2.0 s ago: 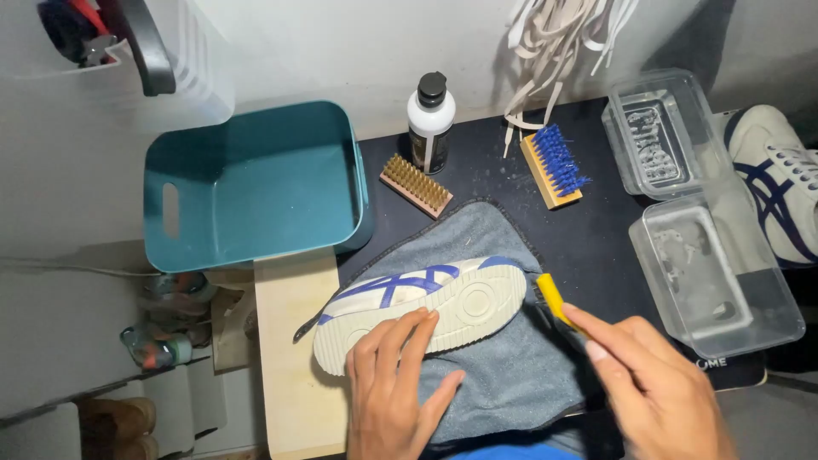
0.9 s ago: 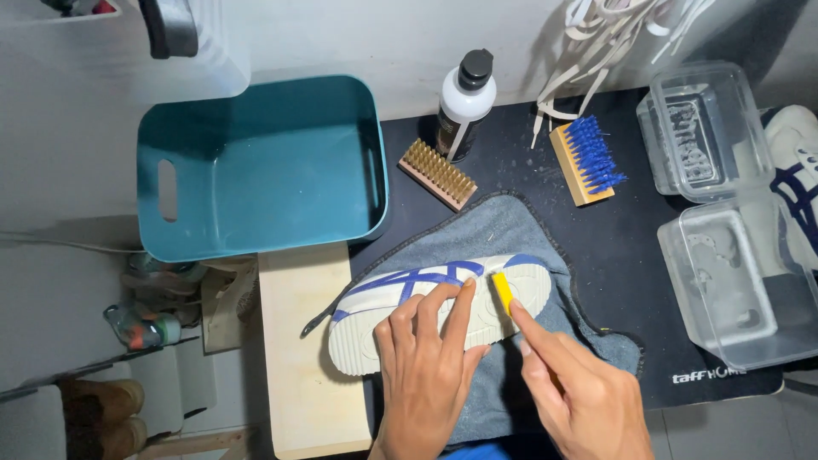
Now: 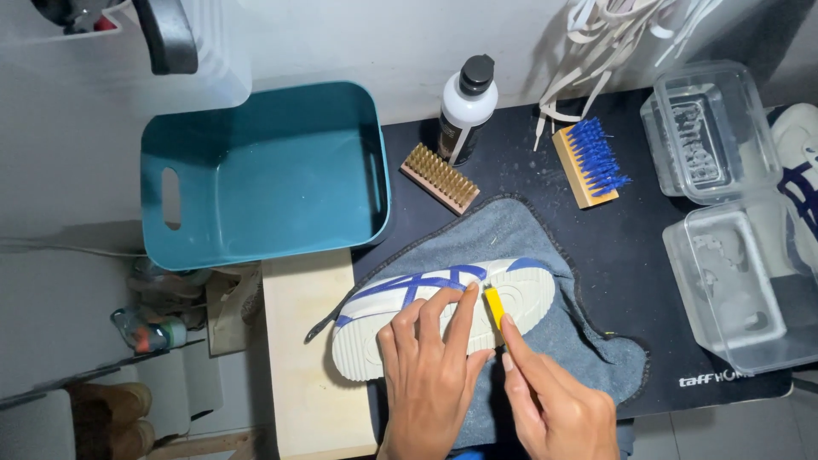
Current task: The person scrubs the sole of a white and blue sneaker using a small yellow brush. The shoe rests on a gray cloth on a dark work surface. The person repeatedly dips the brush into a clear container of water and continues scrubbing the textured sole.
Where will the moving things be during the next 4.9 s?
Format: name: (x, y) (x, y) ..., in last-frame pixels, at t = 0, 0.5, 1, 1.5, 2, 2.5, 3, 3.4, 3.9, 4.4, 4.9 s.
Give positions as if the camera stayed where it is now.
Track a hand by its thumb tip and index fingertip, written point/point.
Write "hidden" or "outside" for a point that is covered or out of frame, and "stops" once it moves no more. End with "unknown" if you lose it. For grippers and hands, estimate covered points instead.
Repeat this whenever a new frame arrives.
small yellow brush: (500, 317) (517, 302) (501, 277) (497, 271) (493, 277) (492, 278) (488, 288) (501, 312) (497, 318) (514, 309) (508, 292)
left hand: (491, 354)/(470, 285) (489, 354)/(470, 286) (490, 353)/(468, 287) (487, 350)/(469, 287) (482, 337)/(469, 289) (483, 336)/(469, 288) (474, 337)/(469, 286) (487, 344)/(469, 286) (487, 344)/(470, 285) (489, 352)/(470, 285) (490, 352)/(471, 287)
right hand: (514, 360)/(507, 321) (529, 343)/(525, 306) (510, 317)/(508, 276) (501, 307)/(504, 271) (496, 311)/(502, 275) (497, 312)/(502, 272) (493, 322)/(494, 279) (507, 347)/(508, 300) (503, 352)/(505, 305) (519, 343)/(518, 296) (514, 322)/(515, 277)

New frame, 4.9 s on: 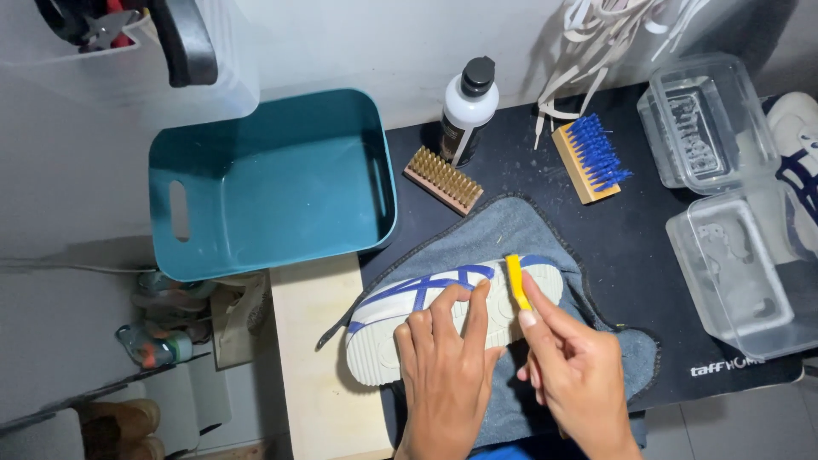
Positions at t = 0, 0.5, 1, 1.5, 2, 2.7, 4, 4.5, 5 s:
small yellow brush: (518, 289) (519, 262) (510, 281) (512, 293) (521, 305) (532, 317) (502, 308) (508, 320) (519, 308)
left hand: (502, 350)/(481, 286) (503, 350)/(481, 287) (503, 343)/(479, 286) (499, 349)/(480, 286) (501, 351)/(480, 287) (502, 352)/(483, 288) (490, 336)/(481, 288) (498, 339)/(482, 288) (502, 350)/(480, 290)
right hand: (526, 319)/(523, 274) (524, 286)/(523, 244) (517, 303)/(512, 262) (521, 316)/(515, 273) (527, 331)/(522, 289) (543, 342)/(531, 295) (508, 335)/(507, 284) (514, 349)/(512, 298) (527, 335)/(520, 285)

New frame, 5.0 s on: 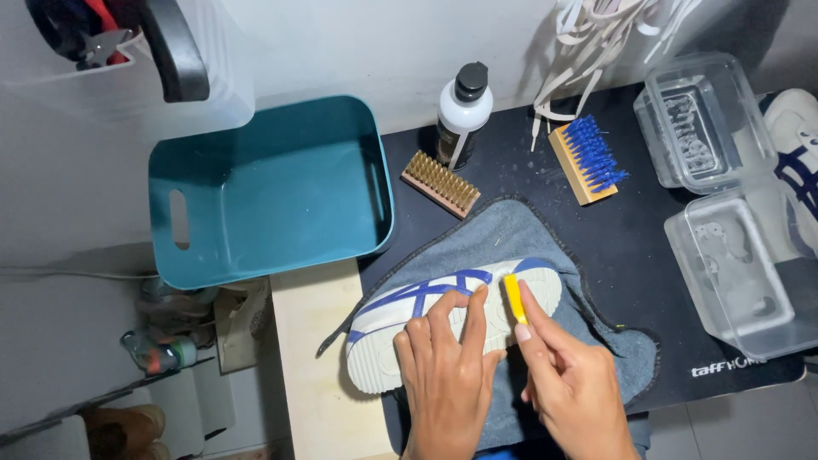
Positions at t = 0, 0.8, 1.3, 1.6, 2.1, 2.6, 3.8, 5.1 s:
small yellow brush: (516, 308) (520, 304) (554, 290) (522, 282) (505, 303) (507, 317) (501, 318) (553, 298)
left hand: (501, 350)/(478, 290) (501, 352)/(478, 291) (498, 350)/(478, 291) (500, 351)/(479, 290) (501, 352)/(476, 290) (502, 350)/(475, 291) (498, 347)/(472, 291) (495, 357)/(451, 310)
right hand: (524, 335)/(517, 285) (527, 325)/(517, 278) (562, 313)/(548, 266) (530, 300)/(521, 256) (517, 323)/(507, 275) (516, 340)/(505, 287) (511, 338)/(502, 288) (561, 307)/(562, 307)

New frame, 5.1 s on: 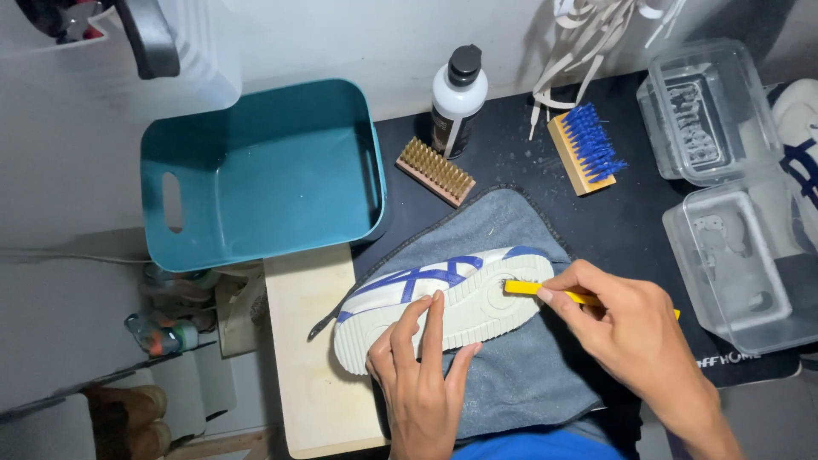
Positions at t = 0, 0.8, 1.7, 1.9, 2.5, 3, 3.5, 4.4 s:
small yellow brush: (542, 290) (548, 321) (787, 291) (772, 282) (785, 282) (782, 293) (764, 306) (520, 329)
left hand: (482, 347)/(438, 299) (485, 343)/(445, 296) (520, 396)/(516, 393) (524, 397)/(495, 406) (521, 396)/(503, 389) (454, 373)/(438, 365) (454, 373)/(421, 338) (468, 350)/(436, 302)
right hand: (550, 299)/(551, 299) (553, 326)/(560, 335) (817, 323)/(809, 292) (806, 311)/(800, 289) outside (811, 325)/(815, 296) (781, 321)/(771, 298) (525, 339)/(520, 328)

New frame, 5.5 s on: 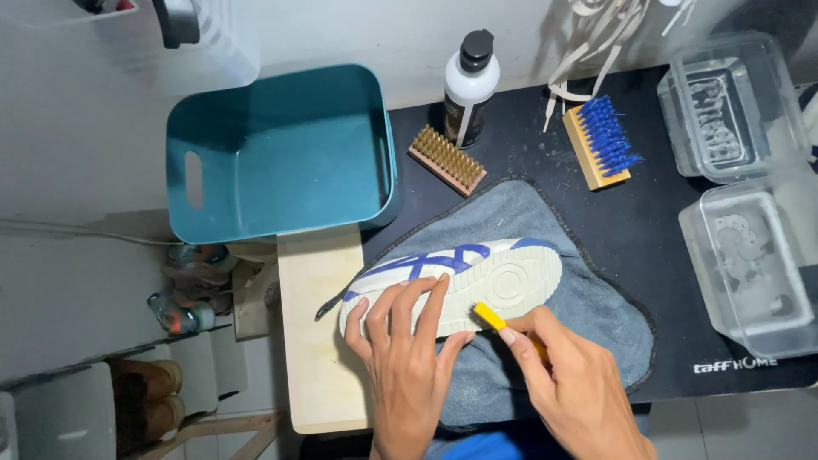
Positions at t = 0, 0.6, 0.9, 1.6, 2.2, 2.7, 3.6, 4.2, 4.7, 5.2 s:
small yellow brush: (502, 327) (482, 325) (538, 308) (505, 300) (477, 313) (492, 322) (531, 301) (530, 292) (534, 275) (537, 266)
right hand: (513, 338)/(511, 339) (488, 330)/(491, 331) (546, 314)/(544, 315) (515, 300)/(513, 310) (485, 309)/(494, 321) (501, 321)/(501, 331) (541, 303)/(540, 310) (536, 298)/(538, 300) (541, 276)/(544, 285) (542, 269)/(547, 280)

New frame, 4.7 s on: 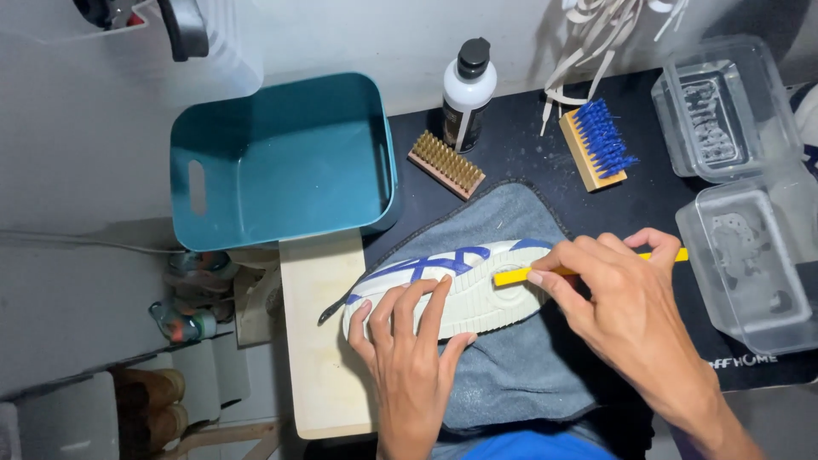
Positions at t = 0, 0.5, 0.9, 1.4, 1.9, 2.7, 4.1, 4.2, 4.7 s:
small yellow brush: (530, 273) (533, 264) (491, 316) (477, 322) (478, 316) (733, 304) (798, 248) (758, 255) (764, 297)
left hand: (475, 340)/(443, 282) (474, 340)/(445, 282) (476, 337)/(442, 280) (475, 337)/(444, 283) (477, 336)/(444, 282) (474, 334)/(442, 286) (464, 328)/(431, 288) stops
right hand: (537, 274)/(540, 283) (538, 267)/(544, 278) (497, 324)/(501, 320) (483, 321)/(485, 322) (482, 317)/(493, 322) (744, 319)/(737, 309) (811, 275)/(804, 246) (775, 281)/(764, 249) (798, 325)/(775, 298)

